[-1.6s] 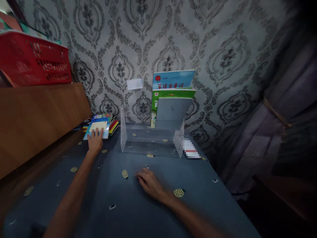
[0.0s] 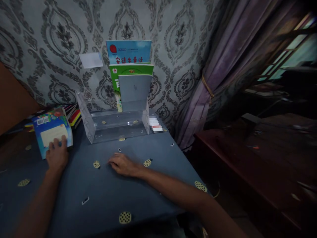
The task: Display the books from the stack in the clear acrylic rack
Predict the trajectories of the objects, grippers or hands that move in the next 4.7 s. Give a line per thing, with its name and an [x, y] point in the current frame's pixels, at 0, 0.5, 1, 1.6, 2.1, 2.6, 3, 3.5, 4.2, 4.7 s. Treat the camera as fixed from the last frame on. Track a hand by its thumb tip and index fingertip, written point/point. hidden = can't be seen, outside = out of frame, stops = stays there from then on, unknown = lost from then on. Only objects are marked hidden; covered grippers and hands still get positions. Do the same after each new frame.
blue picture book with orange fish on the cover: [52, 132] [54, 135] [56, 141] [62, 150] [63, 163] [68, 179] [90, 175] [108, 163] [112, 161] [112, 163]
left hand: [64, 147]/[63, 137] [63, 149]/[64, 139] [64, 156]/[66, 145] [65, 166]/[70, 153] [58, 184]/[70, 165] [40, 226]/[70, 189] [59, 209]/[83, 190] [86, 171]/[95, 163] [129, 174]/[128, 162] [126, 169]/[127, 163]
right hand: [110, 164]/[106, 165] [111, 163]/[106, 164] [110, 163]/[106, 165] [110, 163]/[106, 165] [111, 163]/[105, 165] [109, 161]/[104, 163] [122, 152]/[116, 149] [133, 148]/[129, 146] [132, 151]/[127, 150] [136, 158]/[132, 159]

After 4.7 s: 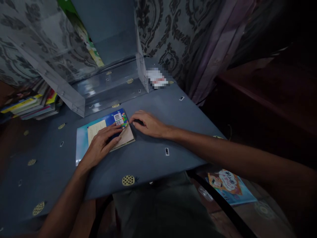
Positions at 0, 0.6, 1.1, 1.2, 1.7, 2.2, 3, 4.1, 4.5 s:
left hand: [121, 137]/[124, 131] [126, 142]/[126, 132] [125, 141]/[126, 132] [125, 141]/[126, 132] [127, 144]/[126, 132] [123, 141]/[127, 131] [127, 144]/[132, 135] [130, 141]/[135, 135] [131, 142]/[135, 136]
right hand: [134, 123]/[129, 125] [135, 137]/[130, 138] [133, 135]/[129, 137] [134, 135]/[129, 137] [136, 136]/[133, 139] [137, 137]/[132, 140] [141, 141]/[138, 143] [142, 137]/[139, 143] [142, 139]/[140, 145]

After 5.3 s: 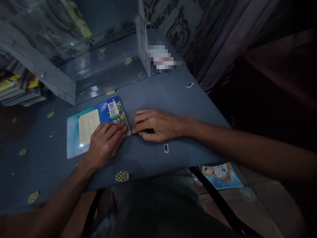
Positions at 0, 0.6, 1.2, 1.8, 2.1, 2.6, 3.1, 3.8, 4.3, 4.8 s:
blue picture book with orange fish on the cover: [97, 124] [93, 127] [93, 128] [96, 130] [96, 135] [104, 159] [101, 161] [73, 116] [99, 138] [105, 135]
left hand: [124, 135]/[130, 129] [125, 135]/[128, 130] [124, 138]/[127, 132] [82, 120]/[85, 114] [78, 124]/[80, 124] [76, 165]/[80, 159] [84, 194]/[78, 176] outside/[1, 117] [115, 85]/[104, 96] [103, 143]/[111, 137]
right hand: [139, 133]/[133, 138] [138, 135]/[133, 140] [138, 140]/[129, 138] [130, 142]/[125, 141] [132, 140]/[125, 141] [137, 149]/[127, 138] [137, 150]/[127, 138] [128, 131]/[130, 136] [84, 191]/[93, 175] [90, 170]/[99, 165]

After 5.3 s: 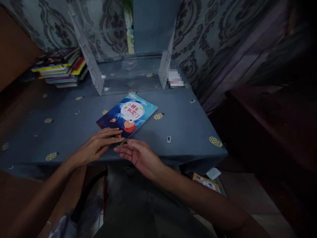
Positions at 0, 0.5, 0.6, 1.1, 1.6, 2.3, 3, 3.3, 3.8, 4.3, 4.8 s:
blue picture book with orange fish on the cover: [127, 118] [128, 117] [129, 117] [129, 115] [131, 115] [133, 112] [132, 111] [130, 113] [127, 114] [127, 119] [127, 118]
left hand: [111, 143]/[124, 139] [120, 141]/[125, 141] [127, 136]/[127, 138] [131, 132]/[136, 129] [156, 114]/[153, 113] [157, 112]/[154, 112] [157, 113]/[153, 112] [153, 110]/[153, 112] [153, 111]/[152, 113] [138, 106]/[139, 106] [118, 109]/[120, 106]
right hand: [125, 141]/[127, 145] [157, 131]/[151, 131] [160, 119]/[154, 118] [159, 106]/[152, 104] [164, 102]/[159, 100] [168, 101]/[162, 98] [163, 108]/[156, 107] [163, 107]/[156, 106] [162, 111]/[156, 112] [161, 116]/[156, 113] [137, 138]/[132, 130]

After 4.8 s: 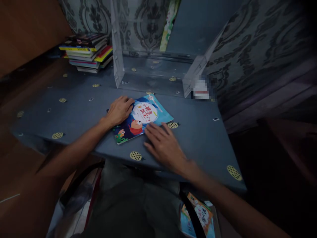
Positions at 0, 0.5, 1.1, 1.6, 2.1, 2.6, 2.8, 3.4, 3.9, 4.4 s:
blue picture book with orange fish on the cover: [139, 118] [138, 118] [144, 123] [147, 124] [148, 124] [147, 124] [147, 124] [148, 122] stops
left hand: [131, 106]/[134, 103] [132, 106]/[133, 104] [133, 110]/[130, 109] [161, 157]/[170, 147] [160, 150]/[168, 146] [138, 111]/[138, 101] [137, 107]/[135, 101] [141, 110]/[143, 106] [138, 104]/[144, 108] [136, 102]/[143, 108]
right hand: [145, 142]/[141, 132] [116, 158]/[110, 148] [155, 164]/[150, 164] [161, 114]/[158, 107] [157, 115]/[158, 105] [157, 159]/[157, 123] [158, 161]/[157, 123] stops

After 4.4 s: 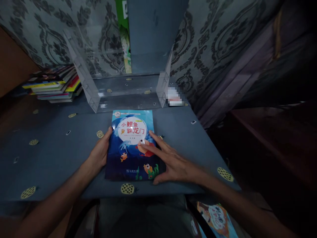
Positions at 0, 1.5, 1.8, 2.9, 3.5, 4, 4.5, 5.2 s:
blue picture book with orange fish on the cover: [132, 143] [134, 146] [134, 140] [124, 136] [124, 131] [121, 128] [122, 131] [130, 121]
left hand: [115, 126]/[125, 129] [125, 130]/[128, 129] [123, 128]/[130, 127] [109, 124]/[121, 127] [105, 125]/[114, 123] [104, 126]/[106, 120] [121, 138]/[117, 126] [132, 126]/[126, 118]
right hand: [152, 185]/[141, 143] [144, 127]/[143, 117] [145, 126]/[145, 115] [147, 173]/[135, 122] [147, 153]/[143, 117] [147, 145]/[148, 136] [147, 145]/[140, 135] [150, 132]/[149, 129]

